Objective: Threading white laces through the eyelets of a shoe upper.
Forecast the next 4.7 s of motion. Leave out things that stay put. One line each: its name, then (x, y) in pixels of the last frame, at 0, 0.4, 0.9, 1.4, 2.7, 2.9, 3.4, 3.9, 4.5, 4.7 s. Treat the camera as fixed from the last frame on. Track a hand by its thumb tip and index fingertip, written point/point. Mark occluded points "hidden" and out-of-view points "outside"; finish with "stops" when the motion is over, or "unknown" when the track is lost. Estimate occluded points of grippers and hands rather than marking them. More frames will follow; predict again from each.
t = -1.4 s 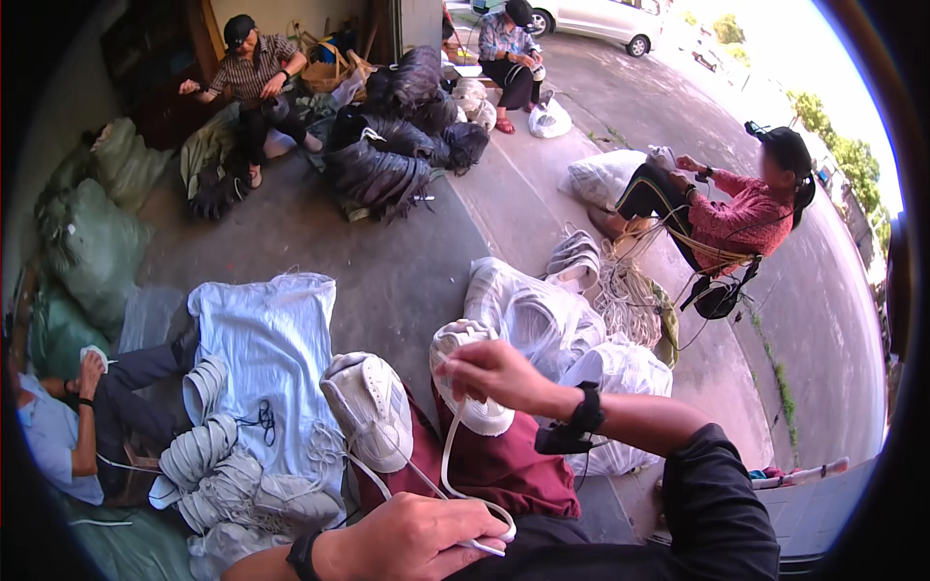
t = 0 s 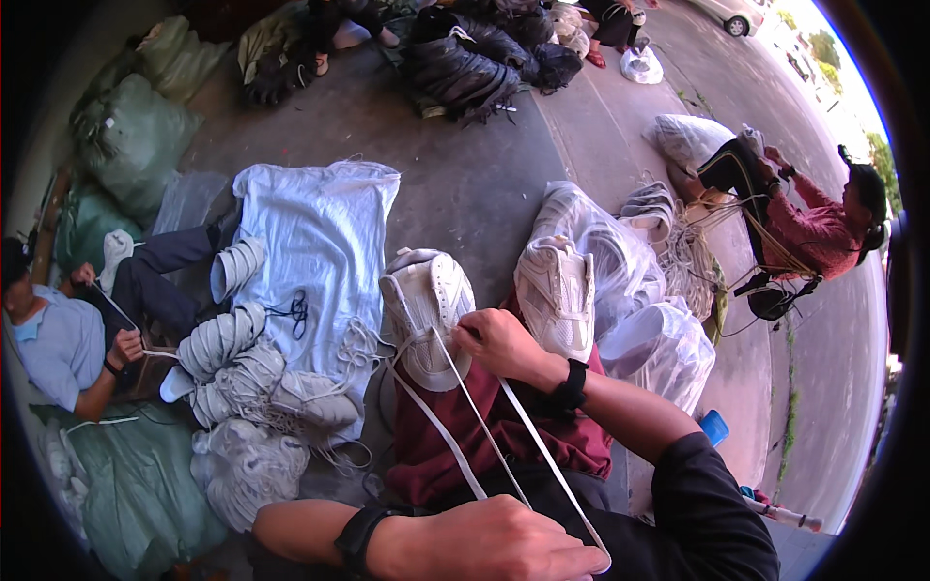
white shoelace: (545, 450) (552, 442) (532, 429) (486, 399) (512, 392) (509, 395) (503, 397) (505, 396) (497, 395) (496, 394)
left hand: outside/(606, 563) (593, 575)/(616, 559) (527, 383)/(534, 374) (459, 295)/(462, 295) (501, 308)/(490, 328) (499, 308)/(489, 329) (495, 308)/(485, 331) (484, 311)/(479, 336) (474, 322)/(480, 333) (472, 323)/(479, 332)
right hand: (462, 329)/(468, 335) (466, 331)/(479, 330) (475, 325)/(486, 324) (479, 314)/(492, 265) (495, 348)/(512, 281) (495, 347)/(510, 286) (493, 353)/(506, 284) (493, 345)/(502, 283) (488, 349)/(501, 283) (485, 346)/(499, 281)

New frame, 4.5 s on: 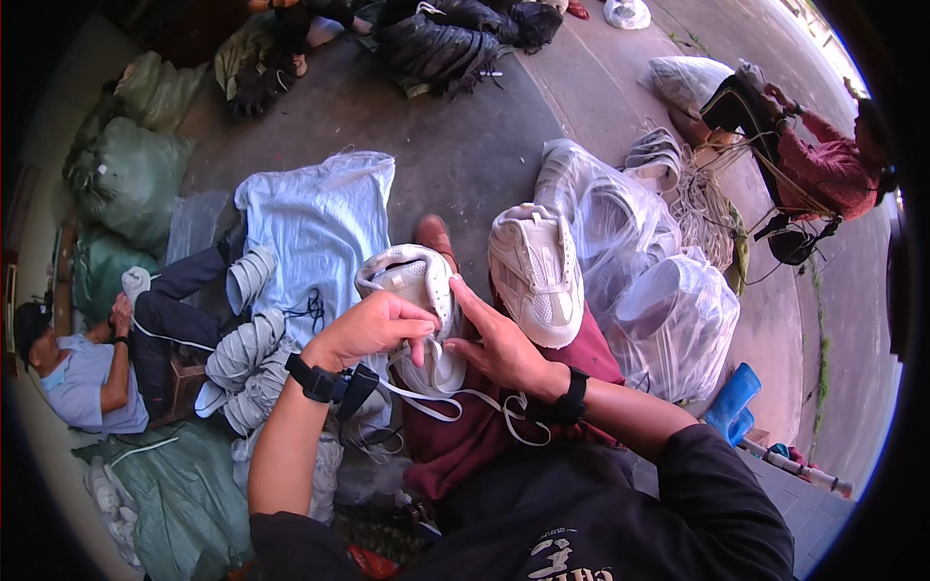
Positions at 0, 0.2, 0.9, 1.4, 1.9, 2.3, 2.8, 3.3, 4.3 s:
white shoelace: (465, 395) (464, 395) (467, 395) (467, 401) (469, 400) (465, 403) (464, 403) (458, 405) (452, 411)
left hand: (432, 322)/(444, 331) (429, 324)/(442, 330) (435, 329)/(450, 331) (440, 336)/(449, 342) (442, 340)/(450, 351) (439, 341)/(446, 353) (438, 350)/(451, 354) stops
right hand: (456, 346)/(459, 276) (453, 343)/(456, 274) (445, 323)/(451, 245) (458, 350)/(456, 254) (464, 350)/(455, 260) (464, 361)/(458, 263) (462, 357)/(453, 268) (457, 355)/(451, 270) (447, 351)/(435, 265)

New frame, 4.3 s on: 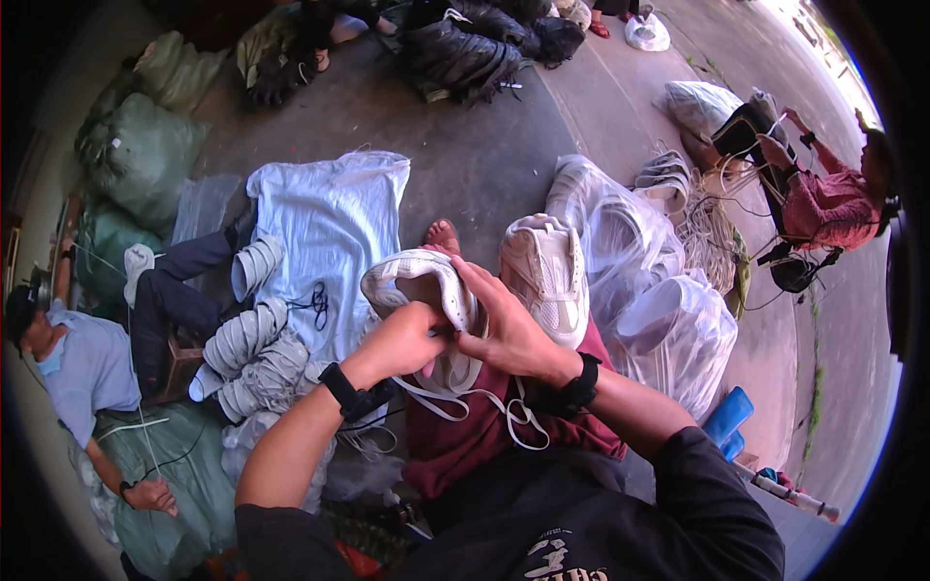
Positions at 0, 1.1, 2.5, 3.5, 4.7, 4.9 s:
white shoe upper: (430, 309) (416, 324) (415, 333) (417, 322) (436, 314) (441, 312)
white shoelace: (465, 397) (449, 407) (436, 414) (428, 402) (451, 338) (444, 333)
left hand: (453, 337)/(462, 339) (444, 346)/(447, 350) (414, 322)/(413, 318) (420, 335)/(411, 329) (441, 333)/(434, 323) (423, 323)/(414, 320)
right hand: (467, 337)/(463, 254) (460, 356)/(455, 270) (440, 347)/(457, 270) (450, 361)/(463, 356) (474, 349)/(482, 348) (481, 345)/(484, 343)

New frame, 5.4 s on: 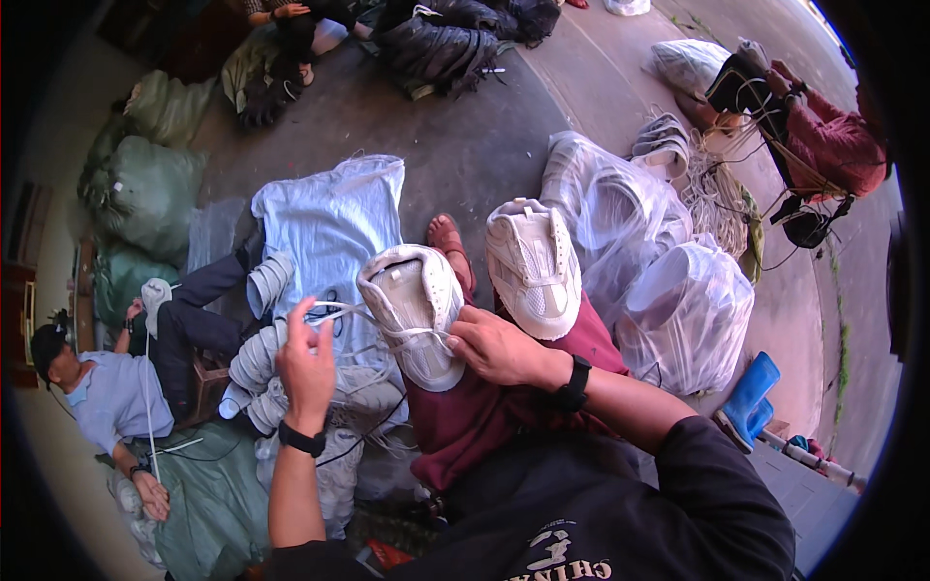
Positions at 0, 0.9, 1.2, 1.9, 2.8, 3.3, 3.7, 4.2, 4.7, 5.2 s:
white shoelace: (392, 330) (426, 335) (425, 336) (420, 333) (412, 329) (414, 330) (419, 326) (423, 320) (428, 328) (429, 329)
left hand: (327, 321)/(318, 311) (423, 334)/(409, 325) (422, 334)/(410, 326) (412, 328)/(406, 325) (408, 331)/(407, 314) (424, 330)/(416, 325) (426, 326)/(416, 323) (426, 318)/(415, 315) (438, 325)/(432, 317) (441, 324)/(435, 319)
right hand: (457, 341)/(461, 340) (460, 342)/(465, 340) (455, 336)/(450, 332) (435, 349)/(440, 287) (430, 334)/(439, 271) (425, 343)/(444, 269) (430, 339)/(448, 269) (438, 339)/(458, 268) (439, 339)/(457, 269) unknown

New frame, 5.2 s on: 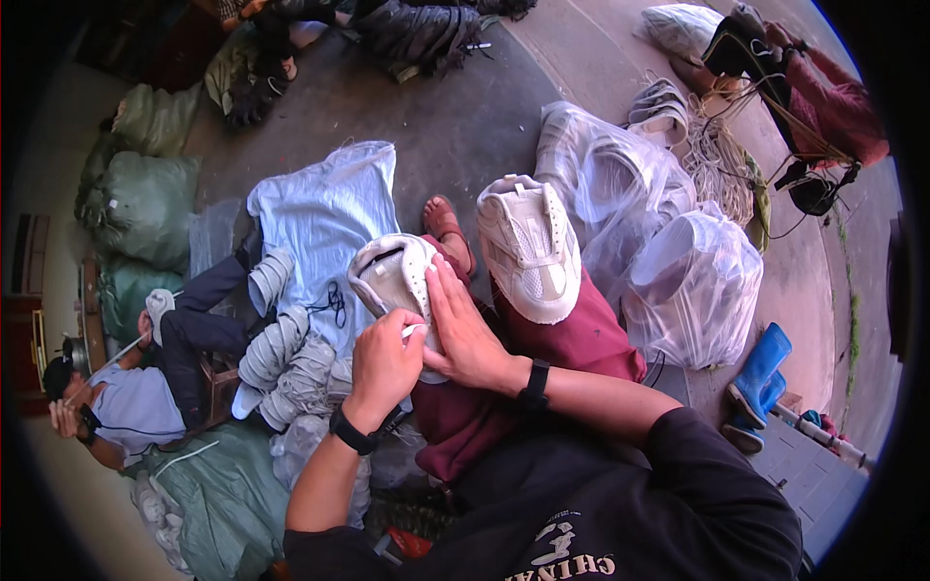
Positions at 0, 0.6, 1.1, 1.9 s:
white shoe upper: (403, 300) (406, 304) (400, 307) (390, 317)
white shoelace: (413, 330) (400, 319) (395, 324) (382, 328)
left hand: (424, 324)/(419, 318) (393, 320)/(385, 315) (388, 327)/(380, 326) (365, 320)/(359, 325)

